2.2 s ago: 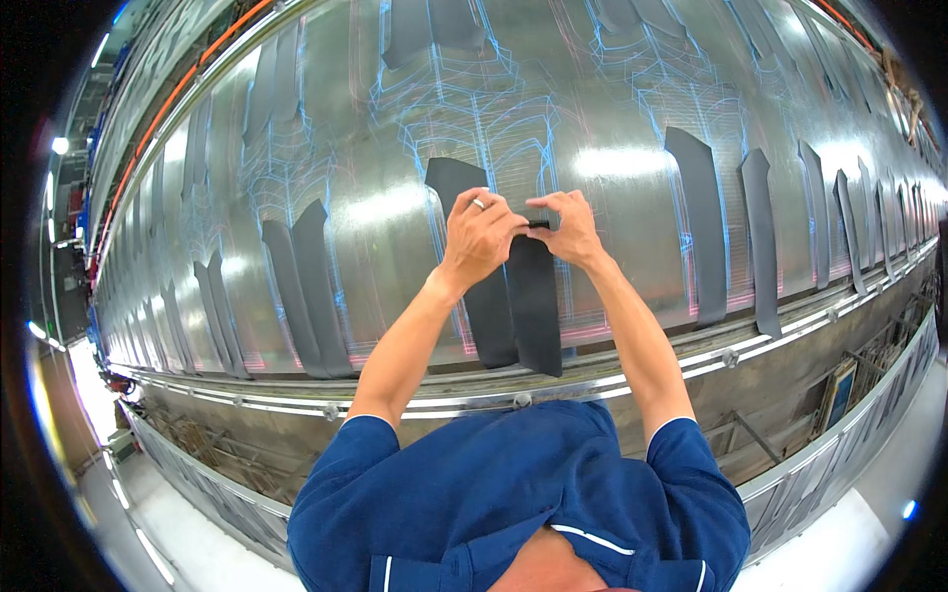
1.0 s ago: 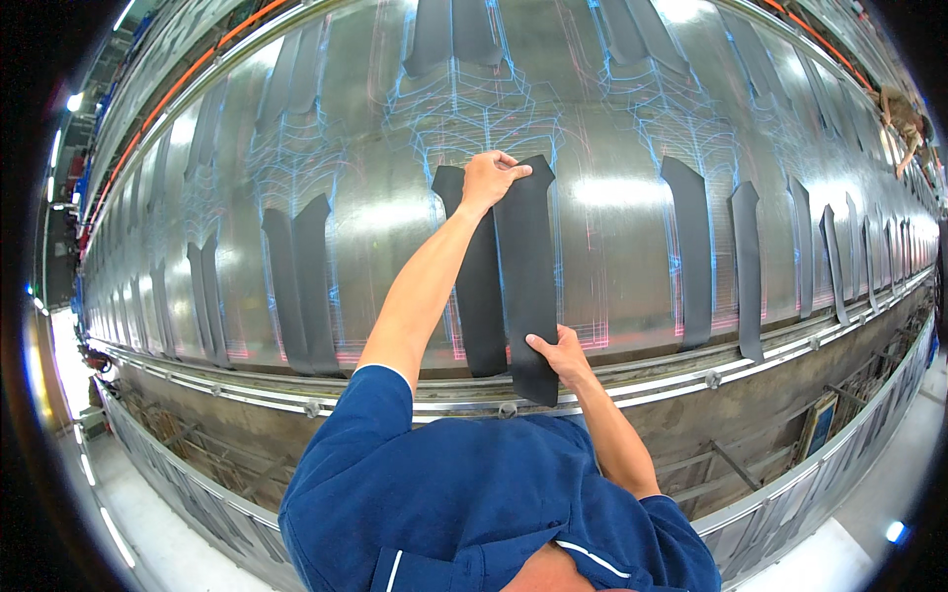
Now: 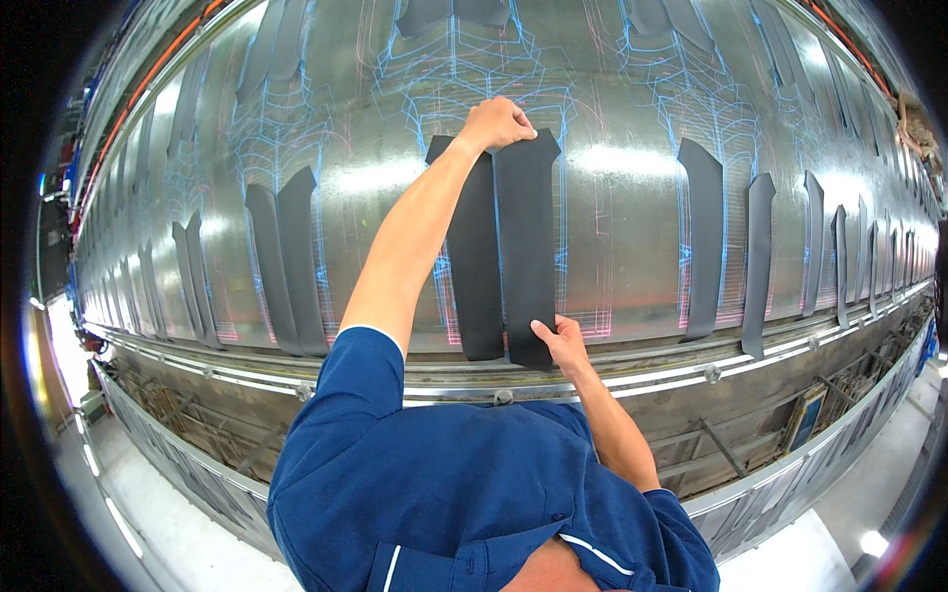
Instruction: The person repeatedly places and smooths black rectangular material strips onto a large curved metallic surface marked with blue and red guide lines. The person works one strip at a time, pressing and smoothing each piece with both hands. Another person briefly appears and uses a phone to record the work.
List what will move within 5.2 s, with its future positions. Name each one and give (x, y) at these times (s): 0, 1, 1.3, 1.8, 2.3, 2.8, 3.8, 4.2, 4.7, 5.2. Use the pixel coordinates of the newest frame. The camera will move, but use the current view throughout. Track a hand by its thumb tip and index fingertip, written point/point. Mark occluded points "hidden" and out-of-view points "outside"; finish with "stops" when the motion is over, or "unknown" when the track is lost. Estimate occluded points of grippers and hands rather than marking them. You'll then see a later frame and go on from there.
right hand: (532, 322)/(527, 324) (535, 318)/(528, 326) (535, 317)/(529, 326) (536, 319)/(530, 325) (536, 335)/(529, 339) (536, 336)/(530, 340) (534, 333)/(531, 341) (531, 333)/(534, 343) (537, 339)/(543, 354) (541, 342)/(547, 354)

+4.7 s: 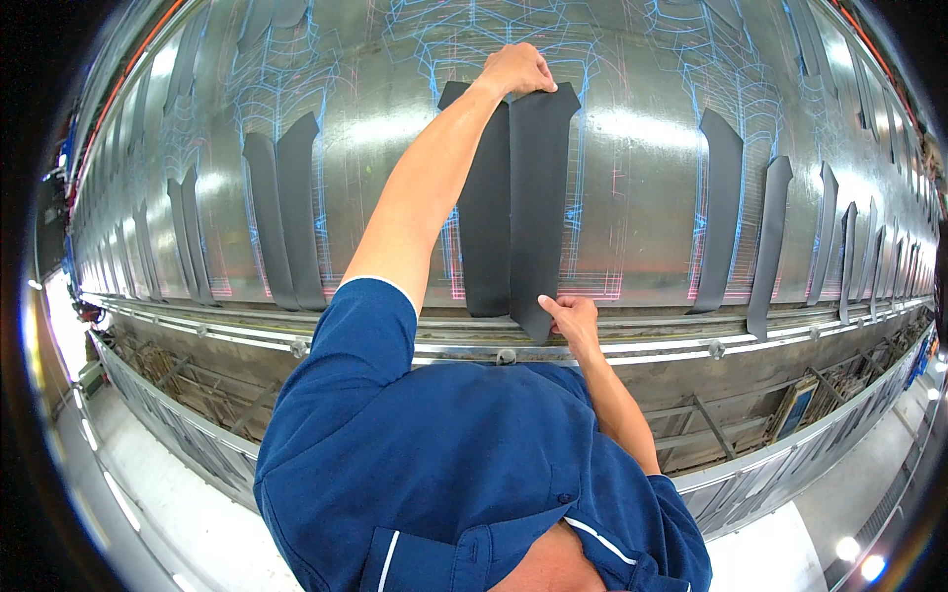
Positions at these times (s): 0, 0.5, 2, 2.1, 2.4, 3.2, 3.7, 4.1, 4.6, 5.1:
black material strip: (539, 207) (539, 207) (539, 210) (540, 220) (539, 215) (538, 220) (541, 196) (537, 198) (549, 177) (538, 198)
left hand: (553, 88)/(544, 82) (553, 88)/(544, 82) (555, 112)/(552, 103) (572, 160)/(570, 121) (590, 155)/(576, 108) (578, 141)/(572, 100) (554, 247)/(559, 200) (537, 309)/(557, 261) (545, 245)/(554, 201) (608, 222)/(606, 187)
right hand: (542, 298)/(548, 314) (546, 302)/(552, 315) (547, 298)/(552, 316) (547, 299)/(552, 315) (546, 300)/(552, 315) (545, 295)/(553, 311) (545, 291)/(553, 305) (539, 304)/(562, 305) (549, 300)/(563, 301) (681, 315)/(683, 317)

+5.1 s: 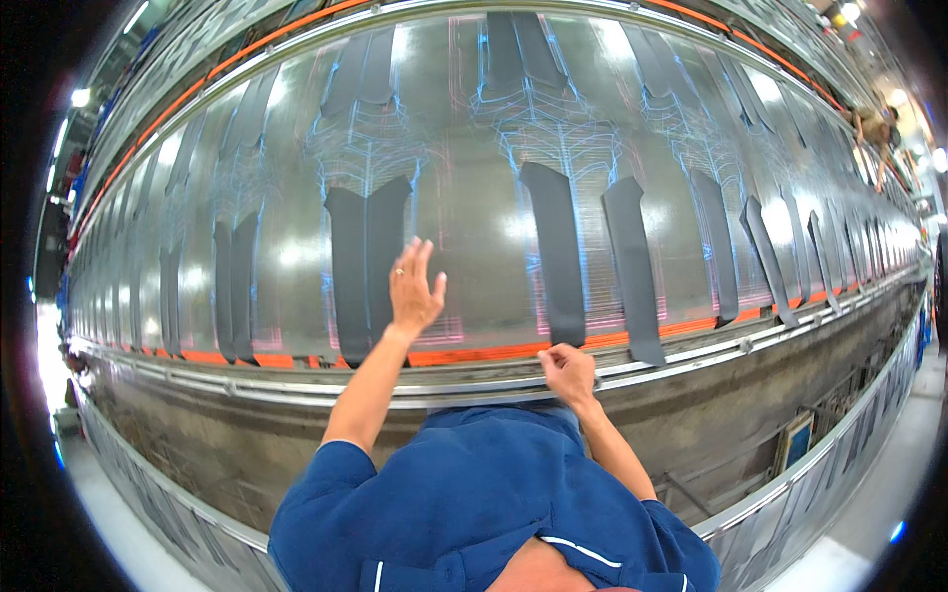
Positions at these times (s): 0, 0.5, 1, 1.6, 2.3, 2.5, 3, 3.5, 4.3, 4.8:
black material strip: (633, 266) (633, 266) (627, 267) (639, 257) (599, 264) (602, 263) (596, 254) stops
left hand: (441, 275)/(429, 244) (562, 291)/(564, 277) (572, 207)/(563, 180) (610, 210)/(622, 242) (576, 192)/(567, 185) (576, 186)/(569, 185) (575, 176)/(564, 175) (574, 176)/(563, 177) (562, 184)/(553, 184) (560, 184)/(554, 185)
right hand: (540, 353)/(547, 356) (651, 320)/(661, 318) (637, 331)/(639, 332) (651, 291)/(643, 289) (610, 330)/(603, 326) (613, 329)/(606, 325) (608, 319)/(602, 317) stops

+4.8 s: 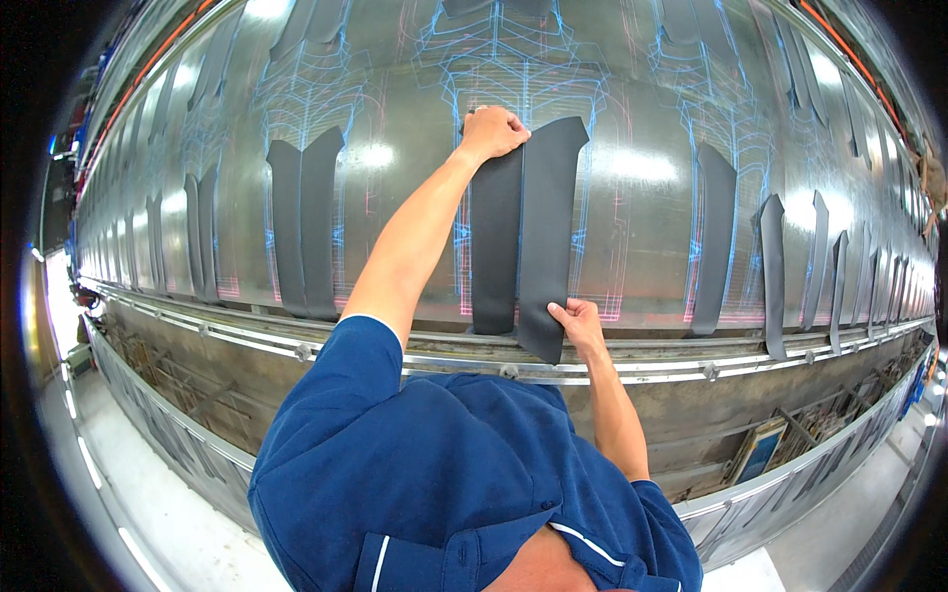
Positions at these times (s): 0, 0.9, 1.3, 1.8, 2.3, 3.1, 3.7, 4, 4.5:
right hand: (549, 306)/(545, 304) (555, 305)/(556, 313) (568, 275)/(571, 282) (586, 141)/(586, 150) (582, 143)/(587, 150) (589, 143)/(591, 153) (547, 337)/(554, 340) stops

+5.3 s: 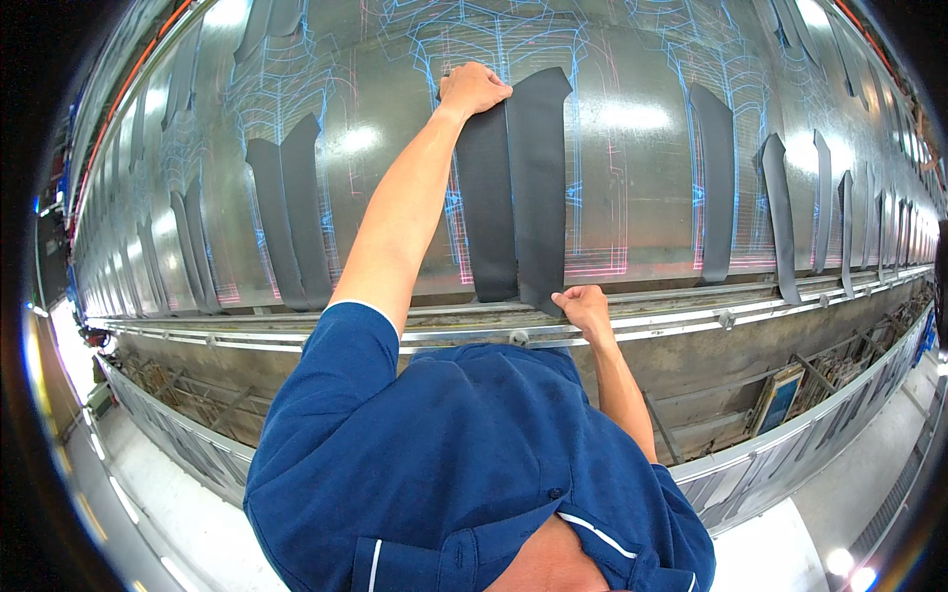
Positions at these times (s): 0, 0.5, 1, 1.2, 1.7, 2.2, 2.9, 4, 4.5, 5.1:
left hand: (510, 92)/(499, 91) (510, 91)/(498, 91) (510, 92)/(497, 92) (508, 92)/(493, 89) (571, 225)/(563, 173) (576, 159)/(555, 112) (581, 127)/(564, 80) (552, 272)/(559, 219) (551, 280)/(559, 220) (579, 196)/(569, 146)
right hand: (554, 296)/(562, 302) (553, 296)/(563, 302) (554, 297)/(563, 301) (554, 295)/(563, 301) (554, 295)/(562, 302) (553, 295)/(560, 301) (553, 295)/(560, 302) (552, 284)/(567, 284) (554, 281)/(566, 282) (551, 288)/(561, 291)

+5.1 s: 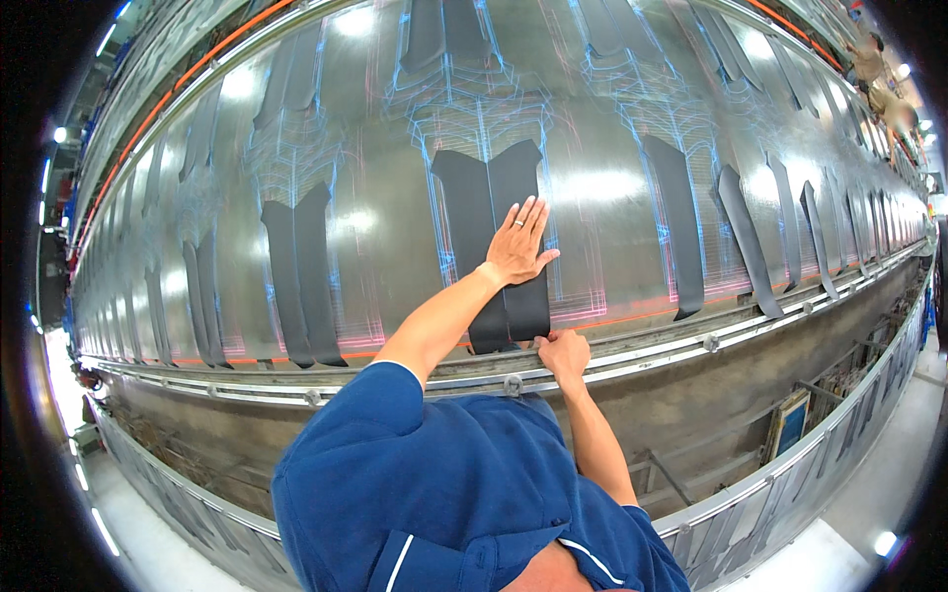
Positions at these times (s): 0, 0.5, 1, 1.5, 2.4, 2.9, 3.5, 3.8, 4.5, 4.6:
left hand: (557, 249)/(544, 206) (564, 220)/(542, 179) (563, 183)/(536, 145) (553, 297)/(550, 253) (554, 342)/(550, 295) (661, 347)/(658, 335) (635, 342)/(630, 332) (573, 325)/(534, 306) (670, 283)/(666, 282) (671, 274)/(673, 263)
right hand: (540, 338)/(550, 341) (539, 339)/(550, 346) (539, 342)/(551, 347) (538, 336)/(548, 339) (672, 310)/(671, 307) (696, 296)/(697, 291) (692, 290)/(694, 290) (693, 289)/(693, 298) (682, 303)/(685, 312) (679, 308)/(683, 315)

